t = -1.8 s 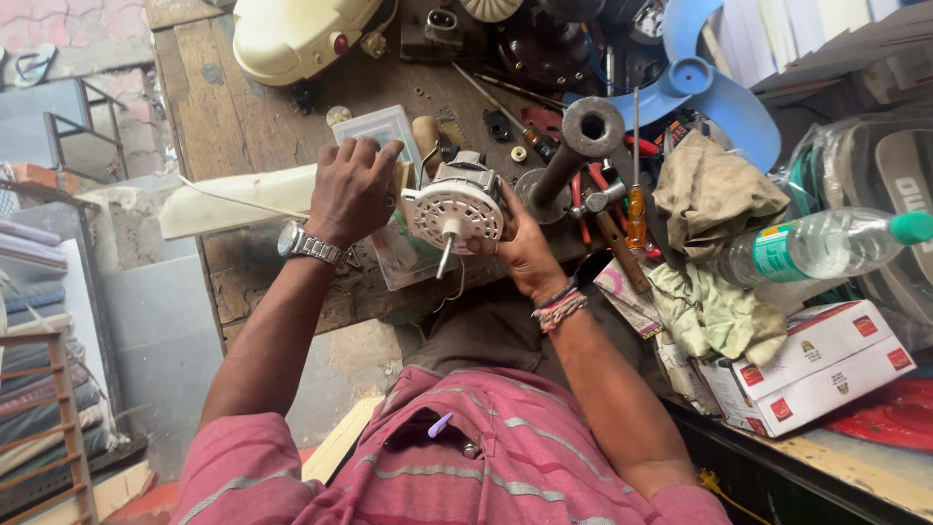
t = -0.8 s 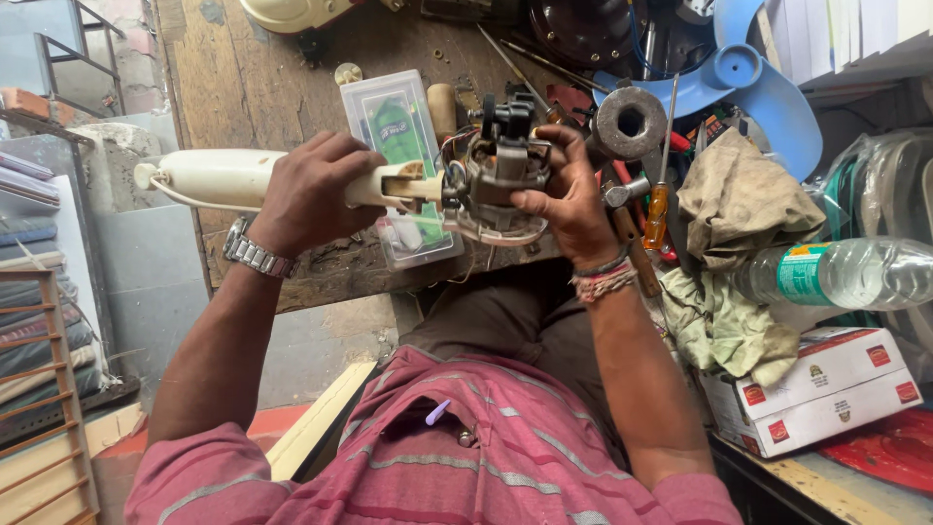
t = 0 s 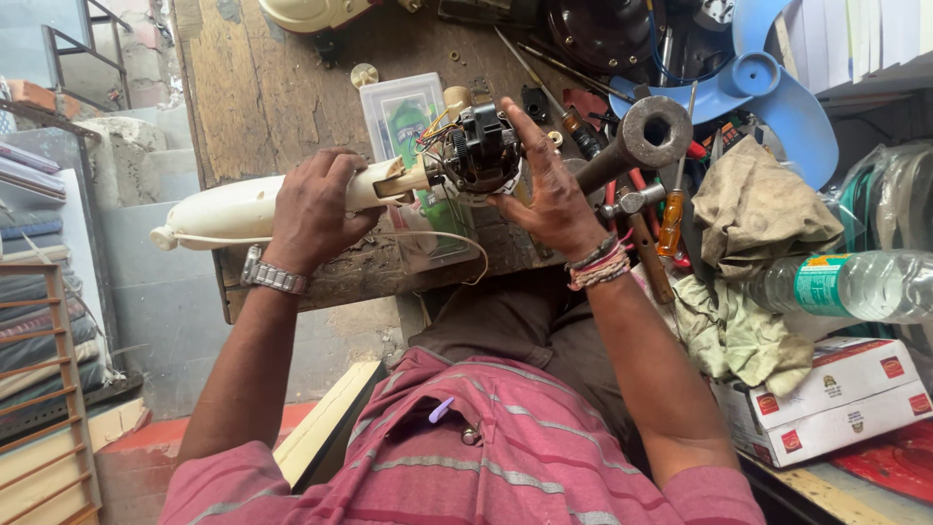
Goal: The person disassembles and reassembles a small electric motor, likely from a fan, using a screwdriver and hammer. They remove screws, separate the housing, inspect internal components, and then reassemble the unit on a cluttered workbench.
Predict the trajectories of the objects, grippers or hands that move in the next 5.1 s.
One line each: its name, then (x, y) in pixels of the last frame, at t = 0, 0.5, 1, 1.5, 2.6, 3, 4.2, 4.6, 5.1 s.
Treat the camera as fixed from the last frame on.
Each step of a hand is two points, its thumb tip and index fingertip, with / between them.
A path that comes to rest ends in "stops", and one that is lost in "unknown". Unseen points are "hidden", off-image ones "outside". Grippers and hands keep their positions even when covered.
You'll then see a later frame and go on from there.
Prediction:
orange-handled screwdriver: (675, 204) (675, 204) (679, 189) (776, 210) (508, 133) (501, 124) (502, 105) (488, 105) (484, 147)
left hand: (375, 210)/(360, 164) (473, 194)/(446, 65) (472, 188)/(461, 83) (455, 186)/(453, 93) (457, 187)/(467, 95) (457, 189)/(468, 95) (455, 183)/(468, 95) (457, 184)/(467, 92) (467, 191)/(454, 128)
right hand: (490, 201)/(513, 108) (546, 218)/(566, 176) (656, 223)/(691, 194) (779, 222)/(844, 197) (513, 133)/(569, 55) (504, 125)/(534, 50) (495, 104)/(509, 40) (476, 117)/(475, 54) (485, 62)/(463, 90)

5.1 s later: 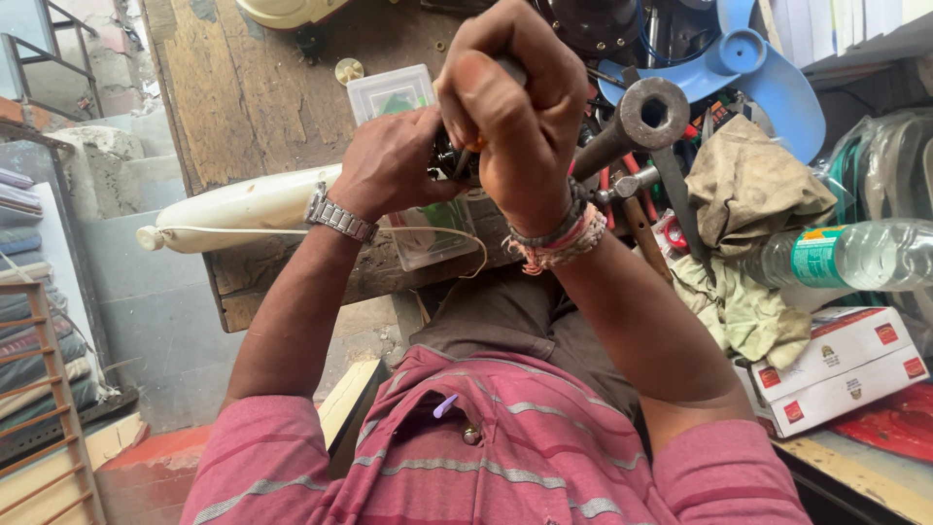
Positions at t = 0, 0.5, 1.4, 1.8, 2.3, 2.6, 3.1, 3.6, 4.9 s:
fan motor with cream plastic arm: (445, 153) (443, 152) (275, 201) (433, 182) (260, 207) (435, 155) (438, 156) (461, 144) (477, 175)
orange-handled screwdriver: (475, 143) (469, 143) (503, 114) (432, 87) (432, 126) (457, 128) (526, 95) (612, 54) (531, 15)
left hand: (459, 188)/(441, 126) (458, 184)/(440, 130) (448, 179)/(434, 149) (459, 183)/(448, 128) (462, 185)/(444, 117) (451, 187)/(442, 150) (451, 191)/(425, 142) (467, 191)/(436, 48) (510, 115)/(505, 82)
right hand: (471, 56)/(449, 86) (446, 93)/(437, 89) (427, 97)/(416, 105) (414, 126)/(404, 138) (400, 146)/(437, 104) (464, 122)/(437, 89) (443, 78)/(450, 36) (603, 52)/outside (505, 10)/outside

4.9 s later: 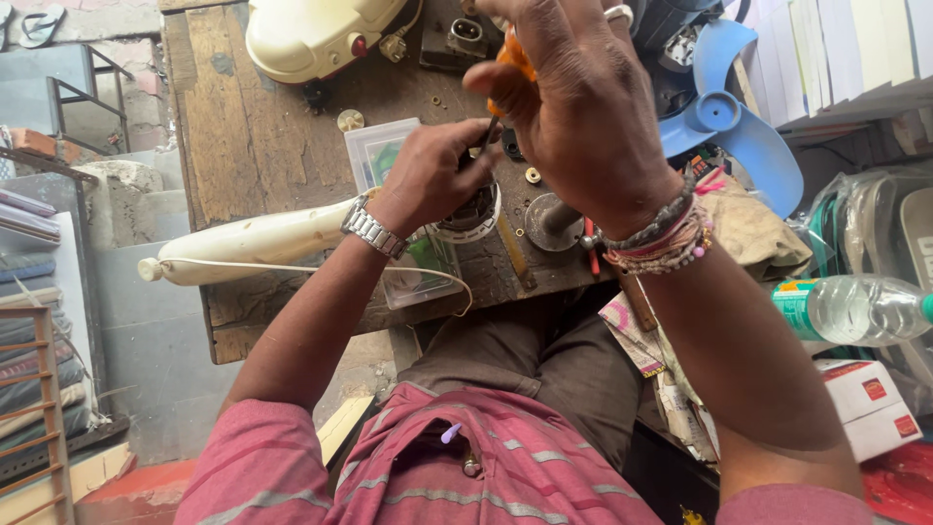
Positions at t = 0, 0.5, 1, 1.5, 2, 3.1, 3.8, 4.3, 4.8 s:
fan motor with cream plastic arm: (466, 211) (472, 179) (473, 177) (465, 192) (463, 189) (458, 191) (461, 189) (458, 194) (461, 205)
orange-handled screwdriver: (506, 80) (493, 104) (489, 78) (495, 56) (498, 84) (483, 63) stops
left hand: (499, 159)/(496, 128) (487, 191)/(485, 125) (491, 196)/(491, 125) (500, 148)/(507, 98) (511, 114)/(509, 96) (504, 124)/(502, 108) (504, 123)/(504, 104) (496, 130)/(497, 119) (494, 141)/(476, 137)
right hand: (483, 76)/(502, 15) outside/(447, 43) (485, 95)/(505, 52) (473, 75)/(468, 49) (495, 65)/(500, 43) (486, 60)/(468, 26) (484, 56)/(471, 20) (472, 77)/(472, 7) (487, 96)/outside

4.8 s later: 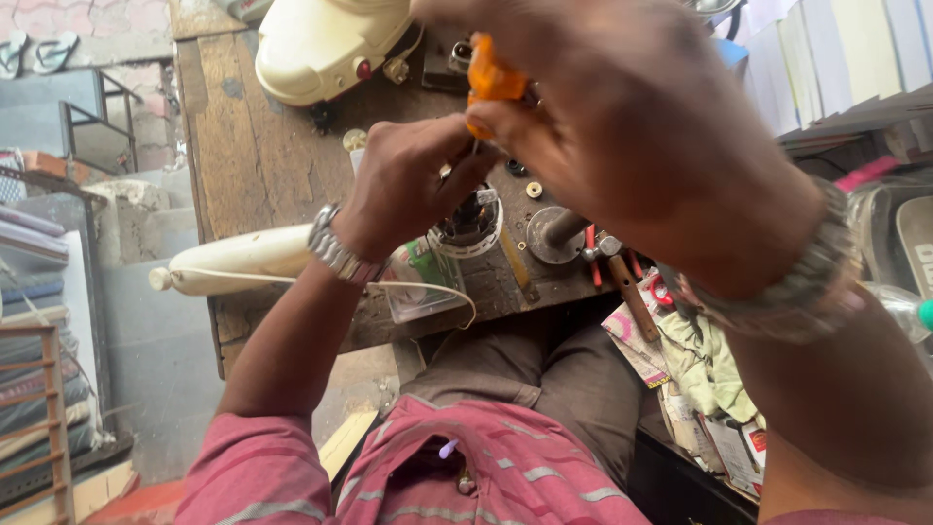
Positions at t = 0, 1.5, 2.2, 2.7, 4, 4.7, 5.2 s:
fan motor with cream plastic arm: (464, 219) (430, 227) (280, 246) (284, 247) (287, 244) (292, 242) (281, 243)
orange-handled screwdriver: (487, 90) hidden (415, 174) (434, 157) (423, 181) (440, 151) (416, 185)
left hand: (495, 157)/(478, 153) (445, 237)/(440, 190) (443, 223)/(437, 185) (441, 219)/(438, 181) (454, 214)/(449, 172) (455, 219)/(443, 172) (452, 201)/(444, 159)
right hand: (488, 117)/(460, 25) (404, 188)/(370, 162) (375, 170)/(373, 149) (388, 146)/(392, 135) (378, 153)/(388, 142) (383, 120)/(385, 93) (351, 180)/(368, 167)

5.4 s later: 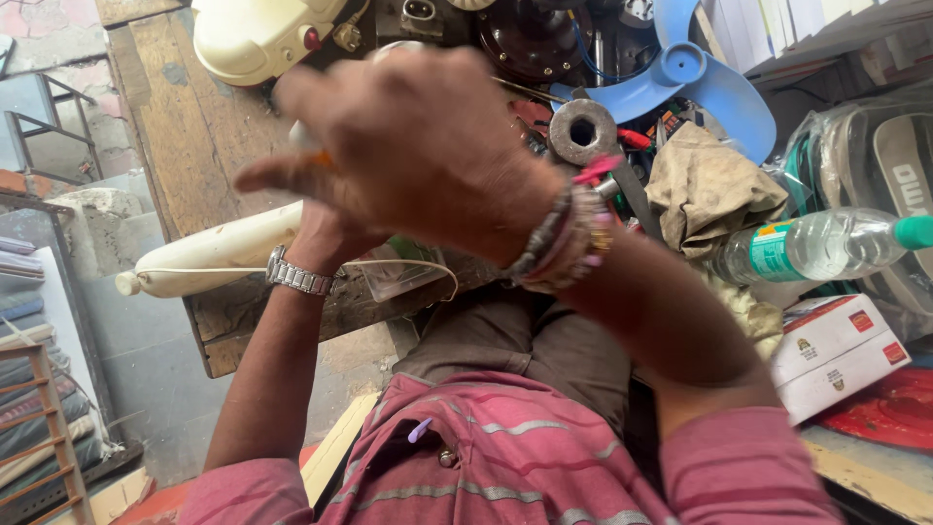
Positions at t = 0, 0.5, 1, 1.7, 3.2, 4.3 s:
fan motor with cream plastic arm: (245, 248) (388, 209) (392, 195) (389, 199) (398, 203) (406, 204)
orange-handled screwdriver: (321, 157) (342, 161) (366, 165) (365, 180) (356, 169) (435, 59)
left hand: (410, 210)/(392, 181) (402, 222)/(387, 181) (401, 218)/(389, 159) (399, 226)/(386, 157) (401, 228)/(383, 166) (451, 123)/(444, 112)
right hand: (280, 181)/(327, 134) (339, 147)/(323, 108) (351, 167)/(311, 123) (357, 174)/(322, 119) (350, 176)/(312, 122) (441, 56)/(458, 33)

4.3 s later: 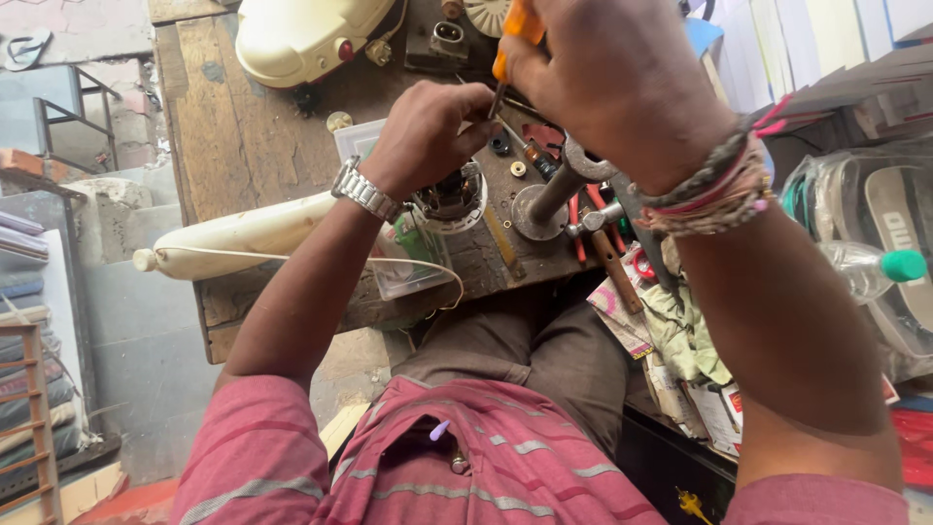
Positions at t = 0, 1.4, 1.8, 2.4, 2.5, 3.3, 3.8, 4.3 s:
orange-handled screwdriver: (509, 52) (484, 51) (473, 59) (492, 61) (494, 76) (507, 82) (618, 281) (528, 246)
left hand: (498, 121)/(493, 111) (489, 125)/(472, 122) (495, 116)/(489, 111) (498, 117)/(504, 95) (499, 119)/(491, 109) (407, 122)/(396, 110) (435, 226)/(424, 209) (432, 220)/(427, 210)
right hand: (514, 50)/(533, 31) (465, 42)/(499, 14) (469, 69)/(473, 59) (498, 11)/outside (487, 63)/(496, 4) (510, 100)/(509, 77) (633, 322)/(648, 314) (531, 294)/(523, 274)

